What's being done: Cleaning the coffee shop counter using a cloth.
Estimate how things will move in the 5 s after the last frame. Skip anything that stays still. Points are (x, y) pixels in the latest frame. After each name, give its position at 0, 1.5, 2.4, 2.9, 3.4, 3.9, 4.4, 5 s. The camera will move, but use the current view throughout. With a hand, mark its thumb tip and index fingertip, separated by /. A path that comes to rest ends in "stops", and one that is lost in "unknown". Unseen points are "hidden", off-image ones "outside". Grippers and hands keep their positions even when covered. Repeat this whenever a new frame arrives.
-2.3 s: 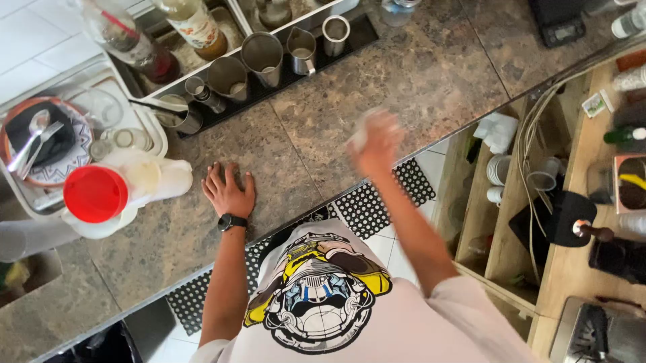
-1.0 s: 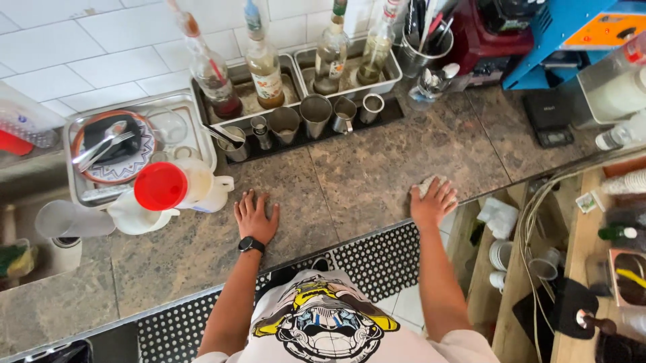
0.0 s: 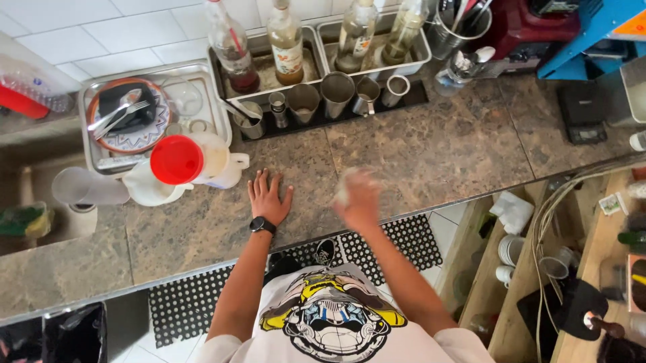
small checked cleaning cloth: (349, 189) (304, 209) (372, 192) (340, 208) (322, 201) (396, 163) (394, 187) (354, 198)
left hand: (292, 188)/(280, 175) (268, 221)/(267, 201) (264, 216)/(266, 198) (268, 219)/(269, 200) (276, 216)/(269, 202) (286, 210)/(278, 187) (291, 209)/(283, 185) (292, 207)/(283, 184)
right hand: (337, 198)/(348, 173) (285, 222)/(297, 198) (355, 195)/(372, 182) (327, 203)/(336, 184) (307, 207)/(316, 184) (380, 161)/(400, 151) (385, 189)/(397, 169) (338, 214)/(346, 188)

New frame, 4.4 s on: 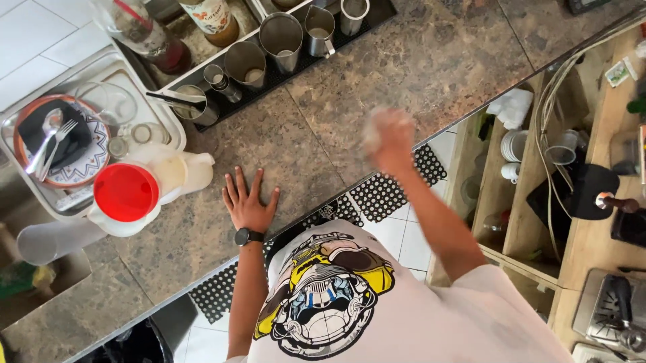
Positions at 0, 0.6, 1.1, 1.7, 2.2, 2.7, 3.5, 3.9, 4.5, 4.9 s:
small checked cleaning cloth: (380, 131) (341, 157) (357, 95) (423, 86) (376, 133) (301, 168) (295, 178) (331, 138) (270, 197) (310, 169)
plastic pitcher with red funnel: (151, 183) (151, 183) (151, 183) (151, 183) (151, 183) (151, 183) (151, 183) (151, 183) (164, 176) (203, 156)
left hand: (280, 191)/(262, 169) (281, 189)/(262, 169) (279, 188)/(262, 168) (281, 191)/(264, 172) (280, 192)/(262, 172) (272, 193)/(260, 176) (272, 200)/(253, 184) (207, 220)/(182, 225) (204, 193)/(152, 187) (224, 199)/(187, 174)
right hand: (371, 135)/(377, 110) (330, 179)/(329, 150) (345, 106)/(358, 79) (403, 87)/(428, 69) (367, 149)/(371, 121) (295, 187)/(287, 161) (290, 199)/(283, 173) (317, 150)/(331, 122) (261, 213)/(261, 184) (297, 178)/(309, 153)

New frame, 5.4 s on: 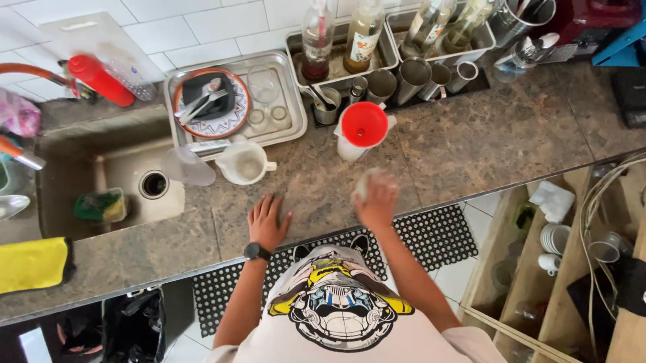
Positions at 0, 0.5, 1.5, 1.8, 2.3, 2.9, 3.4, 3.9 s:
small checked cleaning cloth: (369, 187) (384, 176) (339, 205) (381, 174) (385, 183) (386, 179) (346, 201) (324, 202)
left hand: (291, 215)/(282, 198) (274, 215)/(267, 198) stops
right hand: (355, 193)/(369, 172) (368, 179)/(388, 163) (328, 220)/(332, 194) (366, 174)/(388, 161) (372, 188)/(390, 170) (373, 183)/(393, 168) (329, 209)/(337, 185) (311, 218)/(318, 192)

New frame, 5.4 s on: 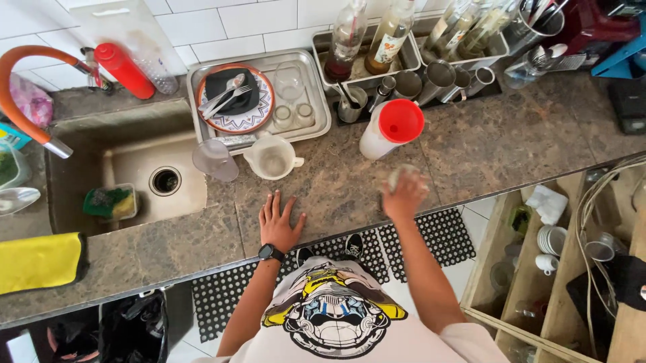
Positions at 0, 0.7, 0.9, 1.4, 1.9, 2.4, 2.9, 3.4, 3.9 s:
small checked cleaning cloth: (402, 179) (382, 175) (343, 200) (365, 180) (397, 176) (395, 183) (392, 191) (374, 196) (375, 178)
right hand: (384, 180)/(405, 166) (367, 179)/(384, 158) (331, 216)/(336, 191) (350, 184)/(362, 161) (380, 178)/(399, 165) (384, 194)/(395, 170) (381, 204)/(386, 180) (364, 213)/(365, 187) (362, 188)/(374, 163)

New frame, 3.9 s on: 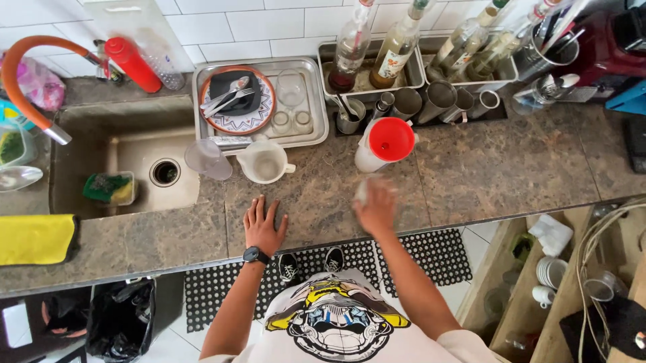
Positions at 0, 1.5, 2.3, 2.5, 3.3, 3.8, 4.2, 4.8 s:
small checked cleaning cloth: (369, 192) (360, 215) (395, 202) (334, 214) (331, 215) (310, 199) (310, 211) (310, 211)
plastic pitcher with red funnel: (385, 144) (385, 144) (385, 144) (385, 144) (385, 144) (385, 144) (385, 143) (414, 134)
right hand: (355, 200)/(370, 177) (348, 228)/(354, 201) (379, 206)/(399, 193) (325, 224)/(335, 201) (319, 232)/(319, 205) (295, 215)/(302, 190) (360, 167)/(401, 162) (384, 148)/(422, 140)

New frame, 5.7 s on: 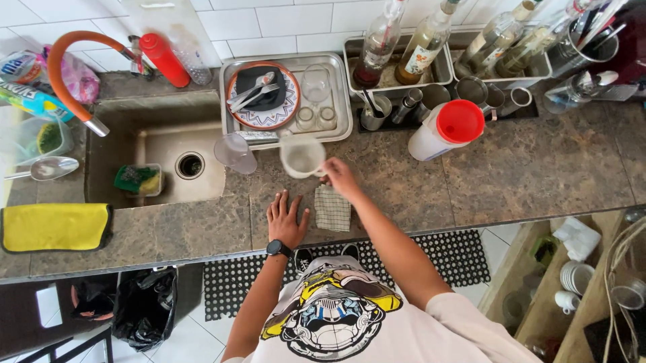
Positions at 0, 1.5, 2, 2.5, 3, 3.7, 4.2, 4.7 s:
small checked cleaning cloth: (332, 208) (320, 205) (297, 172) (301, 177) (320, 201) (303, 193) (331, 190) (307, 175)
small white measuring jug: (302, 156) (399, 146) stops
left hand: (308, 211)/(301, 196) (339, 219)/(329, 194) (325, 184)/(303, 159) (325, 185)/(310, 163) (341, 221)/(334, 192) (331, 209)/(320, 182) (357, 211)/(351, 183) (335, 183)/(319, 160)
right hand: (324, 163)/(323, 166) (385, 199)/(401, 189) stops

